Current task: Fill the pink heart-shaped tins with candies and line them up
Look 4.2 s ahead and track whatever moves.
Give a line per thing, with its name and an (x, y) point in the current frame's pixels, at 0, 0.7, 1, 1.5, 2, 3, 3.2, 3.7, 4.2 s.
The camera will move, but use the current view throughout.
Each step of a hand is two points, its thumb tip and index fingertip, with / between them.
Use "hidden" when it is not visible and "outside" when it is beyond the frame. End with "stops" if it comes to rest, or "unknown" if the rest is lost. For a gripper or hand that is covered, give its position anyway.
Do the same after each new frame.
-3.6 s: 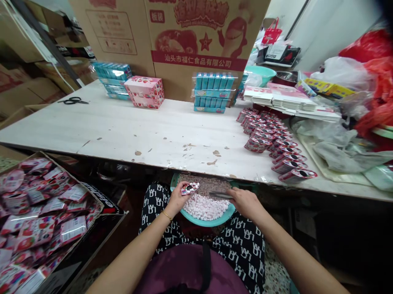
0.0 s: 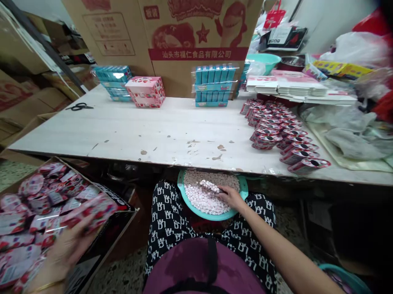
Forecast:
metal scoop: (210, 188) (221, 185) (216, 185) (226, 190) (212, 185) (220, 193) (220, 191) (221, 188) (210, 177)
pink heart-shaped tin: hidden (201, 185) (204, 187) (192, 185) (189, 184) (183, 184) (188, 184) (191, 185) (196, 185)
right hand: (220, 194)/(217, 187) (235, 190)/(229, 184) (226, 189)/(224, 189) (234, 193)/(231, 191) (223, 191)/(219, 185) (225, 198)/(222, 193) (232, 196)/(228, 190) (234, 194)/(229, 187) (218, 186)/(213, 180)

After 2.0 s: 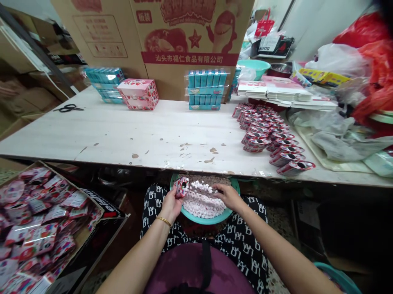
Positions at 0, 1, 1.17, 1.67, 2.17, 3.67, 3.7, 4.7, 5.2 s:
metal scoop: (203, 189) (211, 197) (211, 194) (212, 191) (200, 181) (205, 197) (205, 197) (210, 188) (206, 193)
pink heart-shaped tin: (181, 188) (175, 188) (180, 188) (183, 189) (188, 189) (260, 151) stops
pink heart-shaped tin: hidden hidden hidden hidden hidden hidden hidden (198, 191) (188, 187)
left hand: (177, 186)/(178, 185) (173, 188)/(172, 188) (176, 188)/(175, 188) (180, 188)/(178, 188) (186, 191)/(186, 189) unknown
right hand: (214, 194)/(211, 188) (217, 201)/(214, 196) (223, 199)/(219, 193) (225, 197)/(220, 190) (209, 190)/(204, 183) (205, 199)/(202, 195) (206, 199)/(203, 194) (221, 192)/(218, 193) (208, 197)/(206, 192)

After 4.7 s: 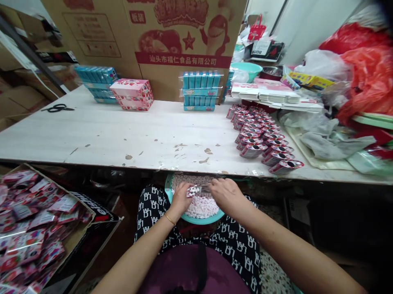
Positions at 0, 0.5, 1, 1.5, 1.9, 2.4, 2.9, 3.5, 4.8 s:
metal scoop: (204, 189) (201, 193) (199, 188) (200, 187) (201, 195) (205, 190) (203, 192) (208, 185) (212, 200)
pink heart-shaped tin: (193, 191) (183, 189) (181, 189) (188, 189) (180, 187) (180, 190) (184, 191) (179, 188) (252, 159)
left hand: (191, 197)/(195, 187) (187, 194)/(184, 184) (181, 194)/(183, 183) (186, 194)/(188, 185) (184, 191)/(180, 183) (179, 196)/(180, 186) (182, 198)/(185, 187) (187, 194)/(183, 184) unknown
right hand: (215, 192)/(212, 193) (203, 198)/(201, 192) (211, 192)/(207, 186) (213, 190)/(209, 188) (206, 199)/(204, 194) (218, 195)/(213, 188) (215, 197)/(210, 190) (218, 195)/(216, 188) (224, 209)/(219, 203)

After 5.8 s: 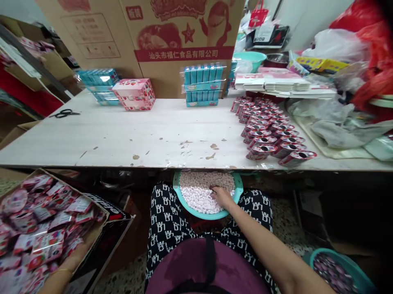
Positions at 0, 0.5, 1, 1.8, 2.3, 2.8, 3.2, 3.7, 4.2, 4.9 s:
metal scoop: (212, 191) (207, 189) (206, 191) (209, 186) (204, 184) (210, 194) (212, 183) (204, 185) (212, 180) (251, 154)
pink heart-shaped tin: hidden hidden hidden (187, 184) (190, 185) (190, 189) (185, 184) (188, 185) (182, 183) (253, 163)
right hand: (213, 194)/(210, 189) (212, 193)/(209, 189) (213, 198)/(212, 192) (221, 189)/(216, 184) (217, 184)/(214, 185) (210, 196)/(208, 193) (220, 190)/(217, 184) (219, 186)/(216, 186) (225, 188)/(222, 183) (270, 164)/(259, 155)

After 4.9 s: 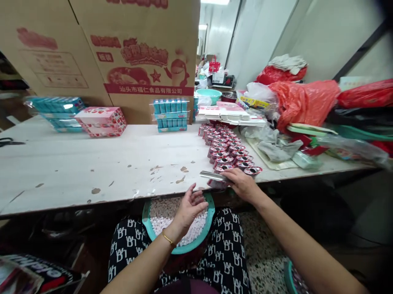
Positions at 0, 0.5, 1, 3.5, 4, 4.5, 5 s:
metal scoop: (212, 176) (215, 174) (215, 168) (187, 221) (194, 222) (188, 219) (181, 210)
pink heart-shaped tin: (217, 183) (222, 168) stops
pink heart-shaped tin: hidden hidden hidden hidden hidden outside (151, 221)
right hand: (228, 183)/(219, 176) (232, 177)/(220, 169) (230, 171)/(221, 163) (199, 230)/(194, 224) (205, 224)/(202, 219) (192, 221)/(188, 216) (190, 215)/(188, 209)

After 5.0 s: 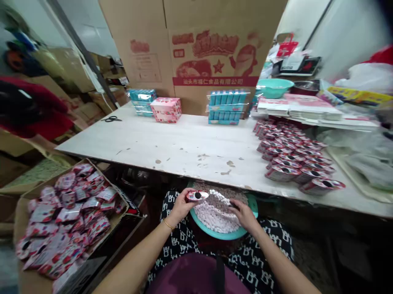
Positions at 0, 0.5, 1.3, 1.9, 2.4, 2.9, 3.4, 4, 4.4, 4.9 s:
metal scoop: (221, 198) (223, 198) (223, 206) (222, 197) (230, 194) (229, 192) (229, 189) (264, 176) (300, 168) (281, 158)
pink heart-shaped tin: (197, 196) (213, 198) (208, 194) (208, 196) (205, 193) (208, 194) (207, 191) (267, 186) (284, 177) (279, 175)
left hand: (200, 201)/(196, 191) (209, 203)/(213, 195) (209, 196)/(203, 189) (208, 200)/(210, 192) (208, 199)/(205, 190) (209, 200)/(208, 192) (209, 197)/(207, 188) (239, 197)/(232, 178) (204, 172)/(200, 164) (198, 159)/(193, 153)
right hand: (231, 206)/(228, 200) (234, 202)/(232, 203) (223, 210)/(222, 205) (234, 202)/(232, 201) (243, 201)/(238, 195) (242, 199)/(237, 192) (240, 202)/(238, 198) (279, 191)/(270, 179) (306, 180)/(300, 168) (286, 168)/(282, 159)

